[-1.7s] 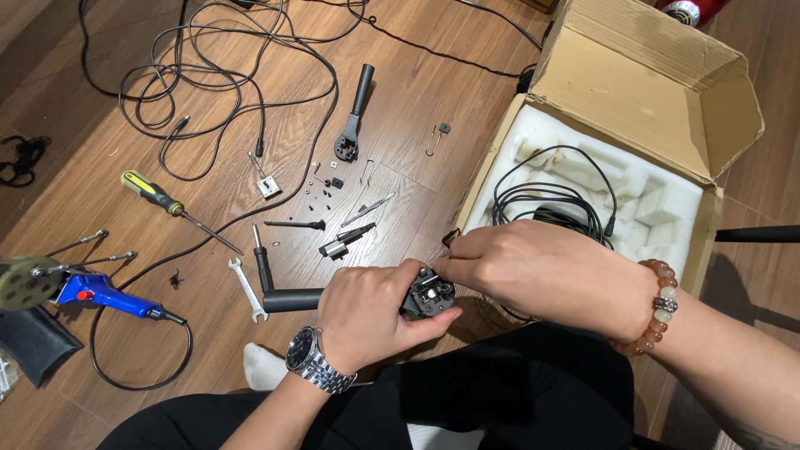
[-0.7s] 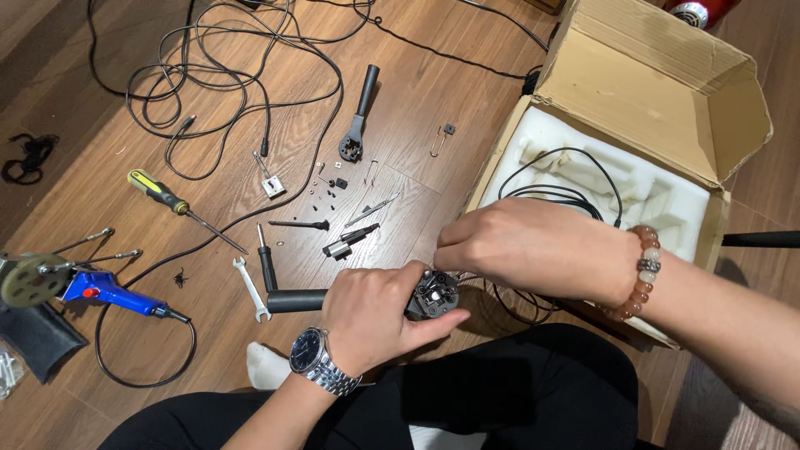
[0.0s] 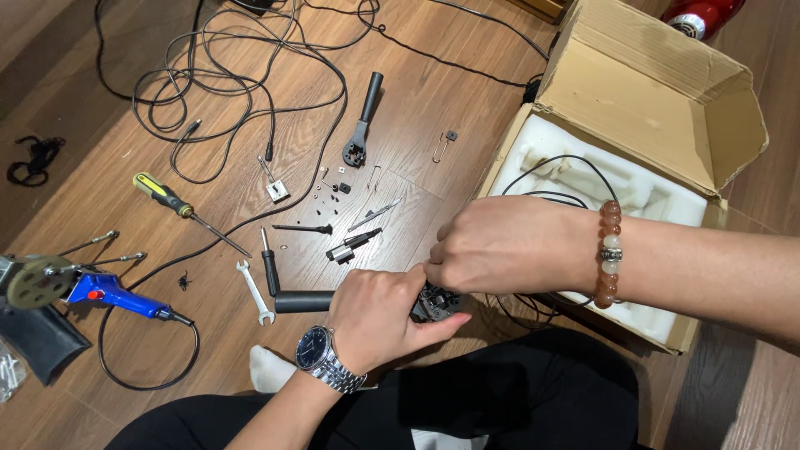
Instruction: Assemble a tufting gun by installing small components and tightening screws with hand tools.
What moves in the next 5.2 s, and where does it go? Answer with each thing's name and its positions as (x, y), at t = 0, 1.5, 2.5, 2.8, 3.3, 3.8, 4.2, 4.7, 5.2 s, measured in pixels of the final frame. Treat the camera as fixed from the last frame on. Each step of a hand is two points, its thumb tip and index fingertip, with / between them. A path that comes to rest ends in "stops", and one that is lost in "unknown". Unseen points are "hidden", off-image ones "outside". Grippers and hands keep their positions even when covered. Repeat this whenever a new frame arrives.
small Allen key: hidden hidden hidden hidden (399, 268) (402, 258) (440, 246) (452, 277) (439, 274)
left hand: (467, 318)/(418, 286) (468, 319)/(397, 314) (471, 318)/(404, 314) (471, 322)/(403, 308) (466, 332)/(404, 307) (465, 334)/(407, 308) (466, 328)/(415, 296) (454, 326)/(400, 293) (454, 327)/(450, 262)
right hand: (456, 268)/(463, 268) (446, 292)/(461, 270) (448, 290)/(445, 273) (401, 268)/(397, 259) (410, 282)/(436, 295) (410, 271)/(439, 282) (456, 238)/(451, 246) (459, 289)/(459, 281) (450, 301)/(464, 295)

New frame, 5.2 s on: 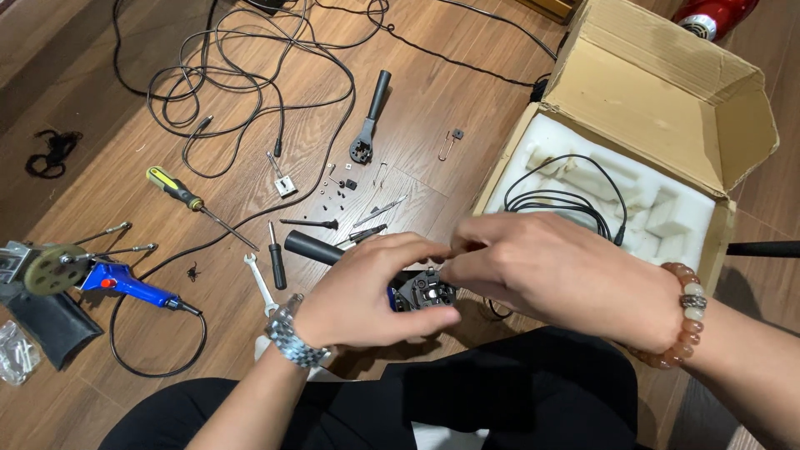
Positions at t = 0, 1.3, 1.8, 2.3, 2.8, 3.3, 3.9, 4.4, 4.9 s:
tufting gun with round gray head and black handle: (421, 290) (422, 306) (426, 305) stops
left hand: (455, 318)/(452, 255) (438, 284)/(449, 279) (431, 277)/(440, 283) (440, 281)/(434, 284) (444, 285)/(444, 275) (443, 282)/(449, 280) (437, 284)/(447, 280) (442, 282)/(441, 282) (432, 283)/(438, 284)
right hand: (451, 293)/(466, 287) (477, 289)/(441, 281) (457, 298)/(438, 289) (454, 297)/(433, 286) (473, 303)/(434, 257) (467, 301)/(439, 285) (468, 301)/(437, 286) (455, 306)/(447, 269) (456, 301)/(436, 283)

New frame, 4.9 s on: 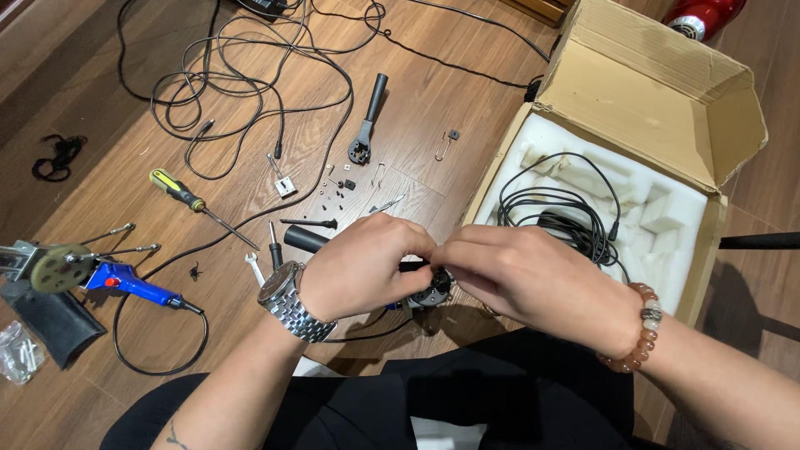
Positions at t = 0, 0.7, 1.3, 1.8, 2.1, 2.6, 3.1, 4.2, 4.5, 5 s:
tufting gun with round gray head and black handle: (425, 292) (419, 281) stops
left hand: (425, 269)/(432, 271) (403, 254)/(426, 247) (397, 272)/(415, 258) (433, 308)/(412, 270) (433, 300)/(413, 265) (434, 301)/(413, 263) stops
right hand: (448, 283)/(429, 267) (446, 277)/(439, 257) (439, 275)/(438, 269) (436, 278)/(438, 269) (433, 277)/(438, 267) (435, 278)/(437, 269) (434, 279)/(439, 269) (436, 275)/(431, 271) (433, 276)/(430, 272) (437, 281)/(436, 270)

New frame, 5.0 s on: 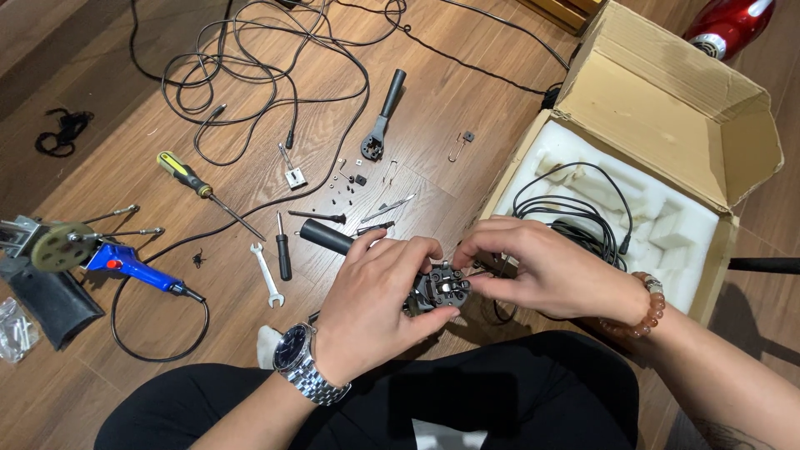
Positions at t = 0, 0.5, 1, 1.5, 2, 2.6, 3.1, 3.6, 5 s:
tufting gun with round gray head and black handle: (439, 289) (439, 289) (438, 289) (438, 290) (433, 287) (422, 266) (422, 266) (436, 287) (425, 294)
small Allen key: (475, 274) (462, 271) (472, 273) (461, 272) (513, 167) hidden hidden hidden hidden
tiny dark screw: hidden hidden hidden hidden (486, 170) hidden hidden (461, 162) (461, 162)
left hand: (456, 312)/(438, 260) (459, 313)/(437, 262) (457, 313)/(438, 259) (457, 316)/(438, 262) (459, 324)/(432, 252) (416, 290)/(398, 219) (431, 307)/(417, 236) (454, 300)/(430, 276) (451, 305)/(438, 278)
right hand: (461, 286)/(460, 274) (459, 279)/(455, 277) (462, 286)/(456, 276) (458, 281)/(453, 276) (489, 173)/(483, 174) (466, 154)/(467, 159) (459, 123)/(464, 122) (475, 221)/(452, 215) (447, 294)/(438, 282)

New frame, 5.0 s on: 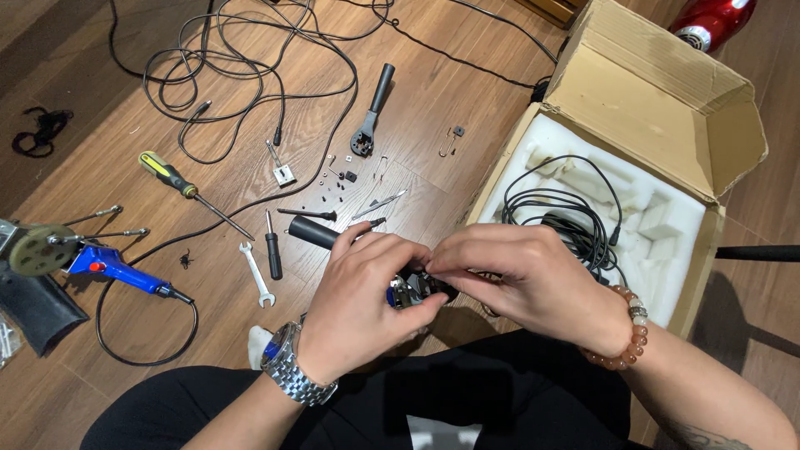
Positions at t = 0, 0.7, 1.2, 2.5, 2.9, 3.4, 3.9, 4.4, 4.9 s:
tufting gun with round gray head and black handle: (418, 286) (417, 288) (418, 289) (417, 297) (422, 297) (425, 293) (439, 293) (427, 293) (424, 295)
left hand: (444, 297)/(430, 270) (446, 307)/(429, 268) (448, 305)/(430, 273) (426, 272)/(426, 272) (429, 276)/(424, 278) (428, 279)/(443, 262) (438, 271)/(420, 277) (436, 275)/(446, 265) (434, 273)/(428, 272)
right hand: (439, 284)/(430, 273) (445, 290)/(432, 272) (445, 296)/(427, 275) (428, 312)/(413, 263) (443, 293)/(418, 274) (443, 295)/(426, 274) (438, 289)/(433, 264) (452, 280)/(412, 260) (441, 294)/(423, 273)

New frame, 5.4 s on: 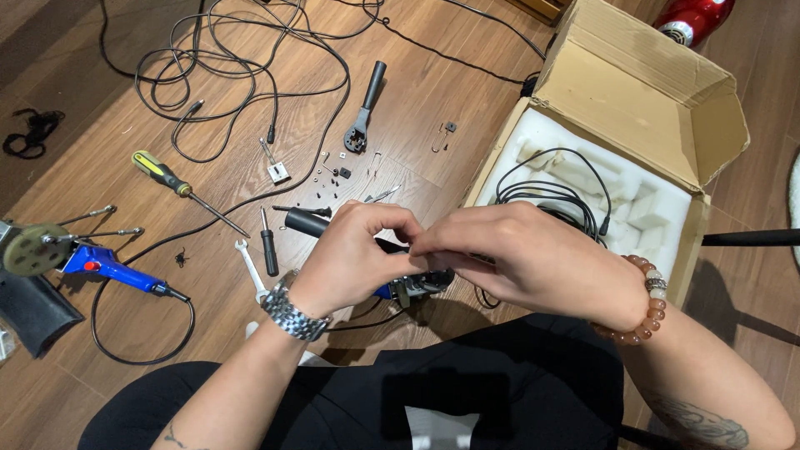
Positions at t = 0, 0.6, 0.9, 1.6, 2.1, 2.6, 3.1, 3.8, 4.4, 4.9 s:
tufting gun with round gray head and black handle: (419, 281) (418, 278) (421, 272) (418, 272) (426, 269) stops
small Allen key: hidden hidden hidden hidden hidden hidden (435, 247) (451, 196) (464, 155) (426, 136)
left hand: (436, 263)/(418, 257) (438, 283)/(421, 260) (434, 270)/(414, 260) (427, 283)/(419, 248) (433, 279)/(420, 253) (431, 281)/(418, 255) (436, 282)/(418, 251) (437, 265)/(421, 247) (432, 158)/(422, 164) (421, 127)/(422, 127)
right hand: (432, 275)/(412, 259) (441, 279)/(413, 254) (444, 264)/(426, 241) (443, 289)/(423, 262) (467, 262)/(439, 254) (448, 272)/(424, 263) (453, 272)/(429, 263) (447, 265)/(429, 247) (474, 142)/(473, 133) (430, 142)/(426, 129)

